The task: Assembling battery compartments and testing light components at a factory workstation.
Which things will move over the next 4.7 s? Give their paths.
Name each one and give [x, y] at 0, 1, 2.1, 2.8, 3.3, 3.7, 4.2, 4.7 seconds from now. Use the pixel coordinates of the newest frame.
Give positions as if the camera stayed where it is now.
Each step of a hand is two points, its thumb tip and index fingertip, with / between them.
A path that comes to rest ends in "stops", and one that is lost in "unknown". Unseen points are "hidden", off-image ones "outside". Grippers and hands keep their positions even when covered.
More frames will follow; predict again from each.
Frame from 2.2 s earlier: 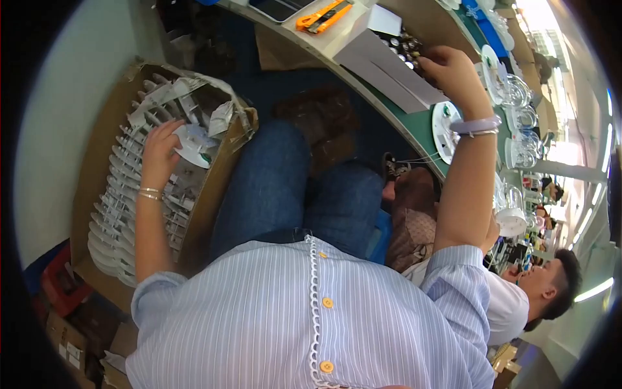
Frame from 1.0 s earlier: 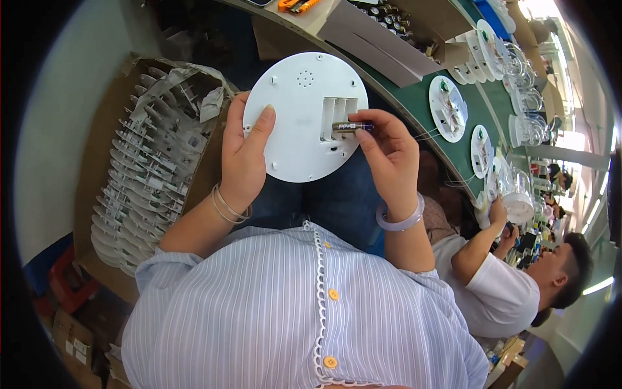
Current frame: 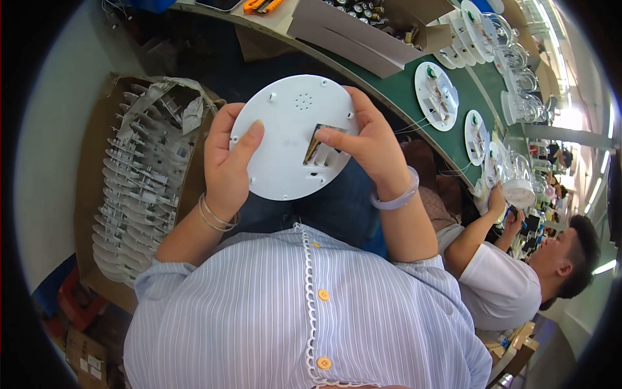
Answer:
white round lamp base: [294, 137] [302, 91] [300, 98] [300, 91] [300, 88] [298, 85] [301, 92] [315, 111]
gold and blue AA battery: [313, 145] [315, 104] [307, 112] [308, 102] [307, 98] [306, 95] [314, 101] [317, 123]
gold and blue AA battery: hidden hidden hidden hidden hidden [374, 23] [345, 85] [322, 136]
left hand: [258, 125]/[258, 111] [273, 97]/[284, 82] [269, 94]/[282, 87] [268, 87]/[277, 77] [266, 82]/[279, 73] [264, 81]/[277, 72] [276, 98]/[289, 89] [308, 138]/[304, 104]
right hand: [316, 138]/[326, 94] [340, 100]/[349, 82] [381, 19]/[391, 9] [359, 6]/[366, 0] outside [392, 36]/[392, 26] [313, 135]/[308, 116] [355, 117]/[353, 98]

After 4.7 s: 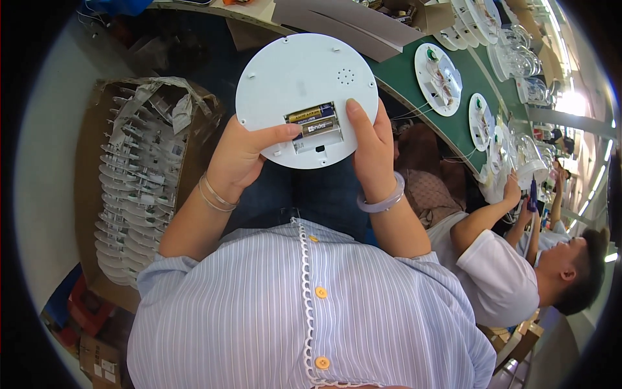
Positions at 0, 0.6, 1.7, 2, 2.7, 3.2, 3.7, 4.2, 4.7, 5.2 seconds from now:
white round lamp base: [306, 101] [283, 99] [267, 85] [263, 77] [275, 87] [274, 87] [297, 101] [115, 112] [84, 311] [188, 102]
gold and blue AA battery: [309, 114] [306, 107] [286, 96] [280, 82] [292, 92] [296, 93] [308, 101] [270, 108] [230, 118] [192, 130]
gold and blue AA battery: [315, 127] [309, 122] [293, 110] [289, 95] [298, 108] [302, 107] [313, 119] [277, 128] [240, 139] [205, 152]
gold and blue AA battery: hidden hidden hidden hidden [309, 115] [306, 122] [316, 138] [284, 148] [251, 160] [219, 173]
left hand: [300, 131]/[294, 94] [291, 132]/[289, 94] [279, 115]/[269, 79] [261, 98]/[256, 73] [271, 103]/[268, 79] [276, 108]/[271, 81] [272, 110]/[282, 86] [94, 171]/[113, 113] [90, 315]/[64, 315] [199, 182]/[175, 137]
right hand: [350, 105]/[347, 85] [351, 99]/[343, 83] outside outside [315, 129]/[312, 101] [324, 106]/[333, 76] [348, 154]/[330, 92] [315, 189]/[298, 187] [298, 241]/[274, 220] [337, 161]/[384, 103]

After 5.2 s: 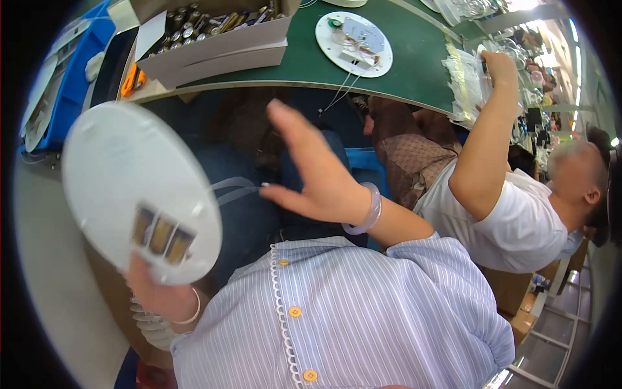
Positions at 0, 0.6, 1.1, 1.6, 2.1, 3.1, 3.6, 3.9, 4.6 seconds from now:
white round lamp base: [142, 192] [390, 66] [363, 34] [360, 29] [323, 40] stops
gold and blue AA battery: hidden hidden hidden hidden hidden [244, 13] [264, 21] [368, 76] [376, 90]
left hand: [167, 261]/[134, 237] [190, 206]/[215, 169] [206, 206]/[221, 178] [204, 206]/[220, 179] [135, 139]/[131, 118] [92, 93]/[95, 82] [186, 233]/[181, 226] [177, 245]/[173, 240] [127, 251]/[121, 245]
right hand: [272, 186]/[277, 112] [387, 94]/[376, 91] [381, 70]/[372, 65] [366, 69]/[356, 74] [385, 66]/[376, 81] [248, 18]/[236, 11] [288, 20]/[281, 11] [396, 66]/[374, 66] [396, 76]/[375, 81]

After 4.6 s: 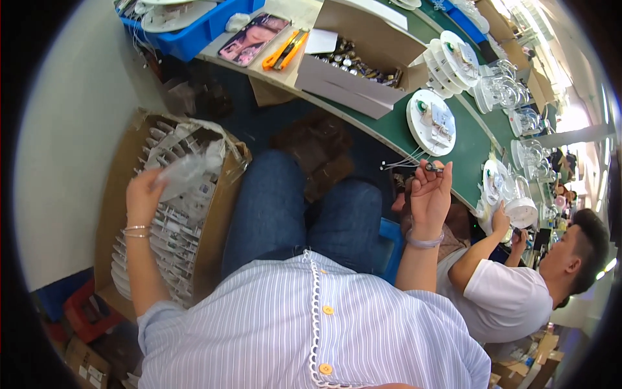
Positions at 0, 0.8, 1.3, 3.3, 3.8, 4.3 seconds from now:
white round lamp base: [187, 173] [325, 168] [332, 176] [305, 163] [323, 162] [328, 172]
gold and blue AA battery: [434, 169] [364, 154] [350, 151] [289, 139] [306, 135] [318, 144]
gold and blue AA battery: hidden hidden hidden [389, 66] [342, 145] [343, 144]
left hand: [164, 182]/[160, 174] [291, 156]/[302, 149] [312, 171]/[316, 155] [272, 144]/[281, 138] [286, 137]/[298, 131] [295, 141]/[308, 136]
right hand: [450, 165]/[436, 163] [365, 161]/[371, 144] [355, 161]/[356, 142] [398, 76]/[399, 66] [344, 153]/[341, 138] [349, 155]/[343, 138]

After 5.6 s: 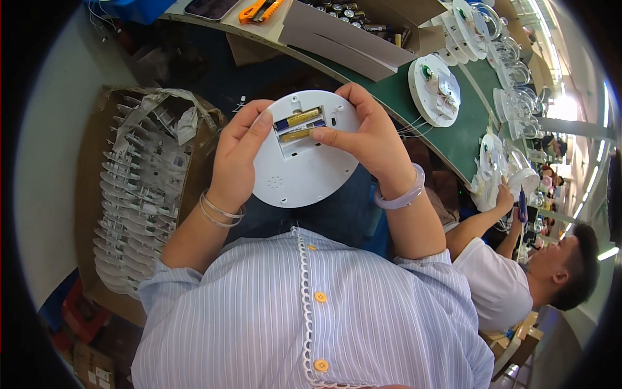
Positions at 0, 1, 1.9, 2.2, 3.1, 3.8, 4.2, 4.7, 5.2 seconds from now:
white round lamp base: [304, 149] [303, 139] [304, 141] [312, 152] [272, 217] [115, 195] [108, 245] [128, 256] [292, 153]
gold and blue AA battery: [297, 119] [284, 104] [287, 106] [300, 117] [293, 145] hidden hidden hidden [290, 111]
gold and blue AA battery: [302, 132] [290, 116] [294, 117] [305, 128] [285, 162] hidden hidden hidden [296, 119]
gold and blue AA battery: hidden hidden [288, 136] [312, 139] [277, 180] hidden hidden hidden [301, 125]
left hand: [266, 113]/[284, 109] [249, 102]/[271, 97] [263, 108]/[281, 103] [301, 144]/[293, 109] [245, 143]/[303, 129] [135, 144]/[205, 97] [114, 151]/[155, 107] [111, 170]/[155, 125] [280, 137]/[289, 115]
right hand: [314, 136]/[330, 107] [393, 28]/[390, 20] [331, 138]/[344, 97] [353, 131]/[349, 110] [356, 127]/[304, 105] [316, 189]/[300, 182] [315, 185]/[299, 170] [303, 189]/[292, 155] [372, 162]/[414, 123]

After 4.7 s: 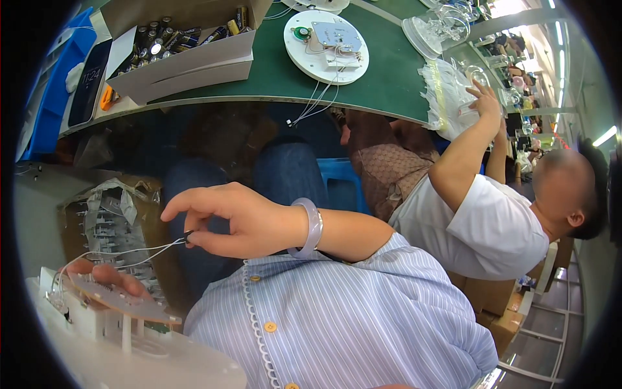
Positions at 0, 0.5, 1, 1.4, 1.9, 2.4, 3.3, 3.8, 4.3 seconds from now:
white round lamp base: [121, 345] [211, 192] [255, 124] [342, 56] [314, 53] stops
white round lamp base: hidden hidden hidden hidden hidden hidden [100, 213] [186, 188] [204, 188]
gold and blue AA battery: hidden hidden hidden hidden hidden hidden outside [258, 51] [271, 125]
gold and blue AA battery: hidden hidden hidden hidden hidden hidden outside [272, 161] [274, 157]
left hand: [74, 300]/[71, 266] [162, 205]/[170, 173] [193, 190]/[252, 195] [144, 175]/[155, 163] [92, 156]/[88, 148] [115, 228]/[110, 225] [94, 252]/[92, 240] [164, 236]/[161, 223] [177, 201]/[191, 173]
right hand: [198, 245]/[168, 223] [256, 179]/[257, 118] [327, 109]/[313, 103] [383, 48]/[374, 50] [248, 14]/outside [195, 21]/[195, 13] outside [221, 128]/[216, 126] [260, 117]/[244, 106]

